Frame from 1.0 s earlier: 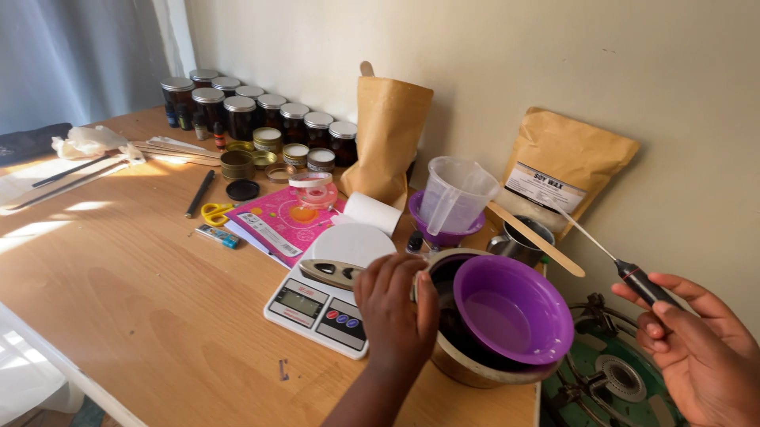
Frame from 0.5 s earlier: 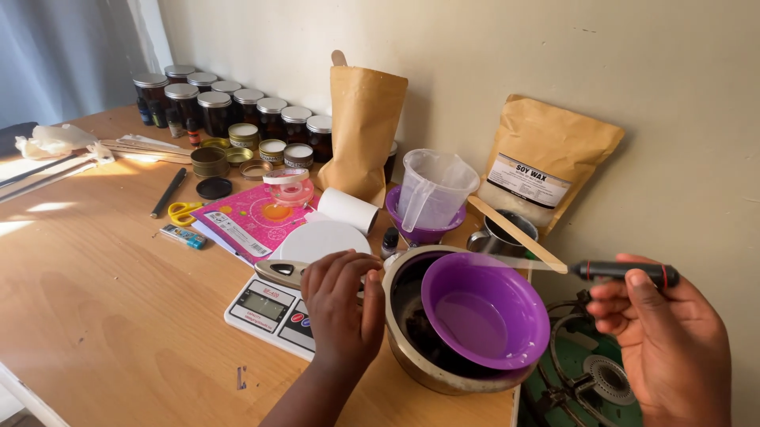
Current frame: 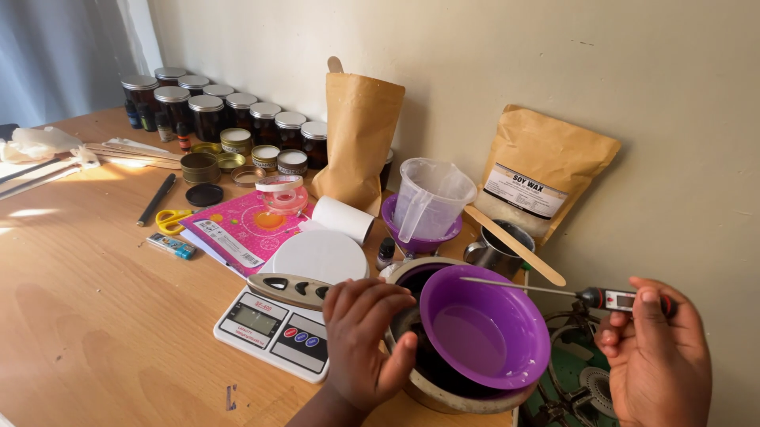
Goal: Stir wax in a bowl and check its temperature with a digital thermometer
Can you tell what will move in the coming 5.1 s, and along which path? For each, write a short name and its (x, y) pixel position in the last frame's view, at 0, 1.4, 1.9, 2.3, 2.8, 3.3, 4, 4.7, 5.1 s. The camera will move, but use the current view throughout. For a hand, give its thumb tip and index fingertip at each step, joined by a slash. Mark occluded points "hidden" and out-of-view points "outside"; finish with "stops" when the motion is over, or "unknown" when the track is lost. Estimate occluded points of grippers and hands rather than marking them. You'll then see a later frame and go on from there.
digital probe thermometer: (600, 298) (543, 318) (527, 318) (527, 317) (523, 315) (522, 314) (528, 318) stops
purple bowl of melted wax: (483, 326) (461, 329) (452, 328) (452, 327) (453, 325) (452, 323) (452, 328) stops
left hand: (413, 334)/(414, 304) (392, 332)/(414, 303) (378, 319)/(404, 302) (371, 317)/(388, 329) (375, 317)/(390, 332) (376, 316)/(391, 332) (386, 327)/(385, 342) (375, 320)/(385, 332) (379, 322)/(385, 335)
right hand: (648, 293)/(637, 287) (584, 309)/(578, 292) (569, 313)/(562, 295) (568, 312)/(561, 295) (564, 312)/(558, 292) (560, 309)/(561, 287) (564, 311)/(575, 288) stops

